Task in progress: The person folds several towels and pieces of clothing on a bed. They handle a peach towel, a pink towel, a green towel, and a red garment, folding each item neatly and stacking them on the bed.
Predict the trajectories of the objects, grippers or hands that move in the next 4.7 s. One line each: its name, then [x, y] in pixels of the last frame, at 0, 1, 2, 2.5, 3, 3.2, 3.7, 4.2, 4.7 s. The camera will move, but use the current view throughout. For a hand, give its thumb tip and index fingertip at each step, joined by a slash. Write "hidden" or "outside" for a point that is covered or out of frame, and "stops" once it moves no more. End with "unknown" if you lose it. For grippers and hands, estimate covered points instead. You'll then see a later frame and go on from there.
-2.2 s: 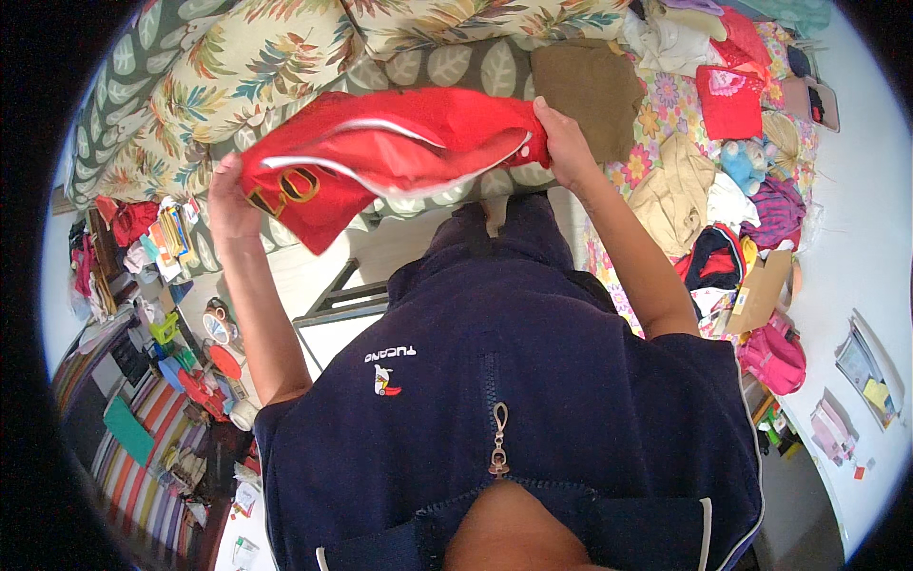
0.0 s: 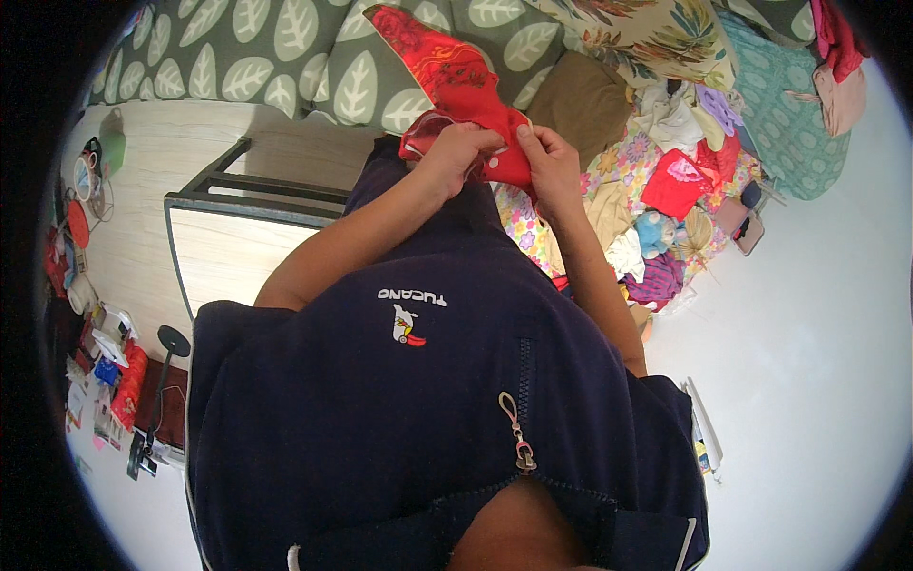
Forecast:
red fabric cover with white zipper: [464, 97] [475, 99] [481, 101] [479, 99] [481, 96] [486, 96] [471, 86] [461, 100] [439, 198]
left hand: [501, 137]/[498, 143] [520, 147]/[521, 150] [523, 148]/[524, 147] [527, 150]/[526, 155] [529, 147]/[532, 153] [529, 144]/[535, 147] [515, 125]/[517, 123] [452, 96]/[450, 71] [469, 141]/[472, 138]
right hand: [524, 128]/[515, 136] [547, 129]/[537, 147] [543, 133]/[538, 147] [546, 134]/[538, 147] [553, 128]/[526, 128] [562, 121]/[533, 118] [538, 116]/[532, 121] [500, 96]/[501, 97] [514, 172]/[492, 116]

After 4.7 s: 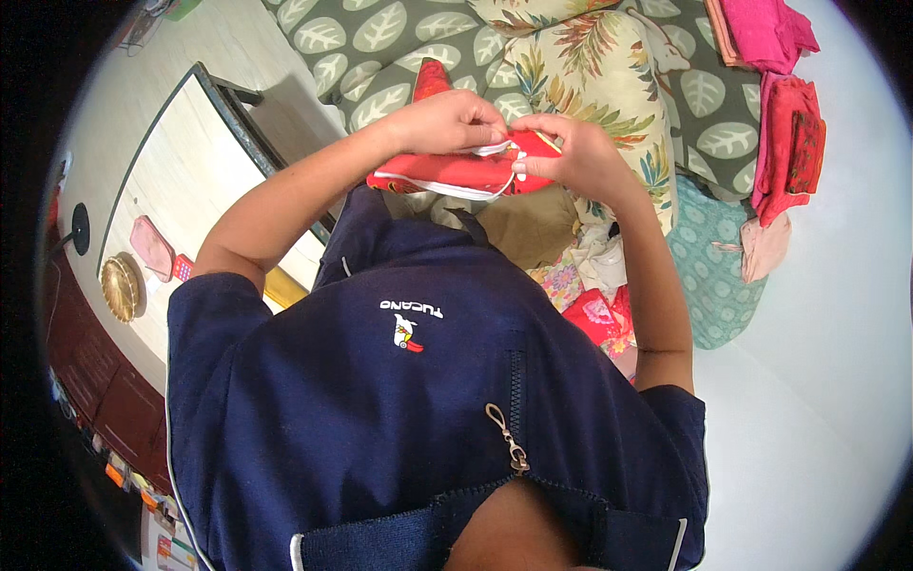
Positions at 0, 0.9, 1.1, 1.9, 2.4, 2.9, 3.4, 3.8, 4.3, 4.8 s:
red fabric cover with white zipper: [449, 168] [446, 174] [439, 172] [425, 132] stops
left hand: [498, 137]/[495, 142] [500, 141]/[498, 145] [493, 143]/[492, 137] [505, 145]/[510, 148] [502, 149]/[508, 151] [497, 146]/[502, 151] [495, 146]/[493, 150] [497, 149]/[496, 151] [490, 155]/[492, 151] [486, 157]/[487, 157]
right hand: [522, 166]/[524, 127] [515, 147]/[516, 145] [519, 138]/[516, 144] [522, 135]/[526, 130] [525, 138]/[521, 132] [517, 138]/[515, 134] [506, 143]/[509, 136] [505, 151]/[508, 141] [514, 141]/[511, 143] [510, 133]/[516, 126]

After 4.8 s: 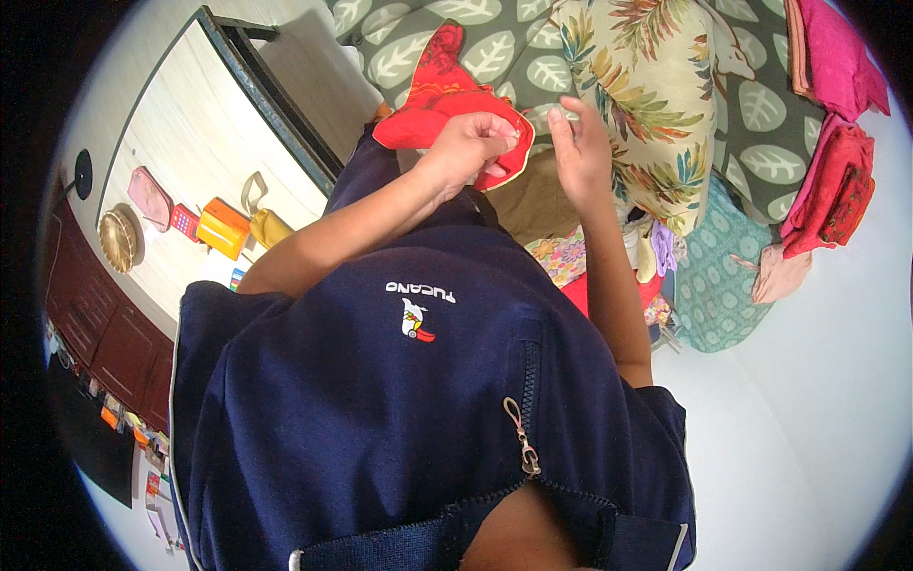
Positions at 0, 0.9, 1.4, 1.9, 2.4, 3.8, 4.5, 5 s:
red fabric cover with white zipper: [447, 100] [450, 103] [450, 106] [464, 108] [474, 110] [467, 106] [466, 101] [465, 98]
left hand: [515, 141]/[516, 140] [506, 143]/[506, 147] [504, 149]/[500, 152] [526, 154]/[519, 150] [522, 144]/[527, 146] [524, 142]/[520, 147] [520, 127]/[527, 137] [517, 126]/[520, 134]
right hand: [547, 119]/[556, 109] [523, 144]/[523, 136] [521, 148]/[522, 140] [542, 150]/[546, 144] [567, 143]/[568, 138] [548, 137]/[551, 130] [539, 133]/[542, 126] [539, 126]/[542, 119]

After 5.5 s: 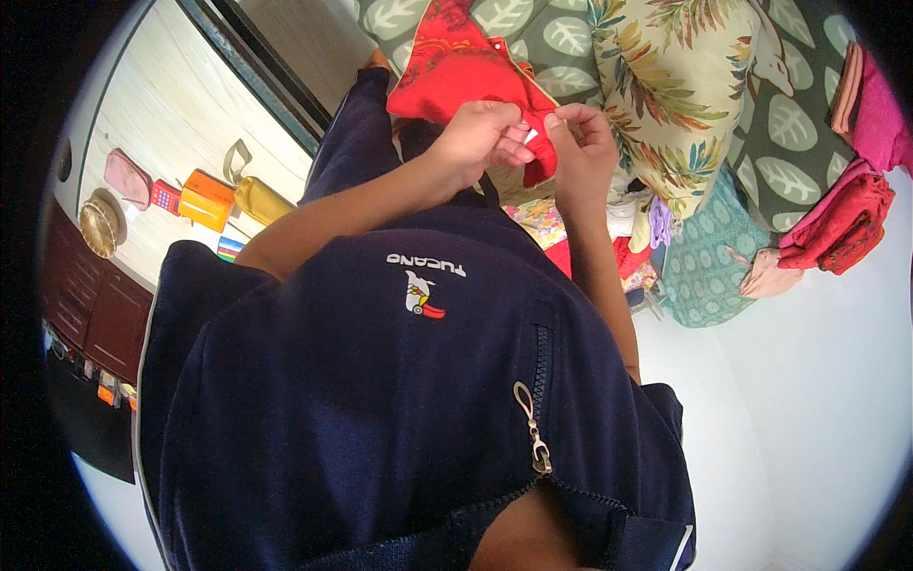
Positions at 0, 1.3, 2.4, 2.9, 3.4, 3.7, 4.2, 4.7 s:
left hand: [521, 116]/[525, 128] [526, 108]/[535, 117] [493, 94]/[489, 90] [512, 106]/[514, 111] [508, 110]/[508, 110] [507, 113]/[507, 112] [502, 118]/[504, 117] [513, 122]/[511, 123]
right hand: [552, 120]/[560, 112] [560, 105]/[556, 111] [518, 123]/[528, 111] [529, 117]/[530, 109] [517, 122]/[525, 112] stops

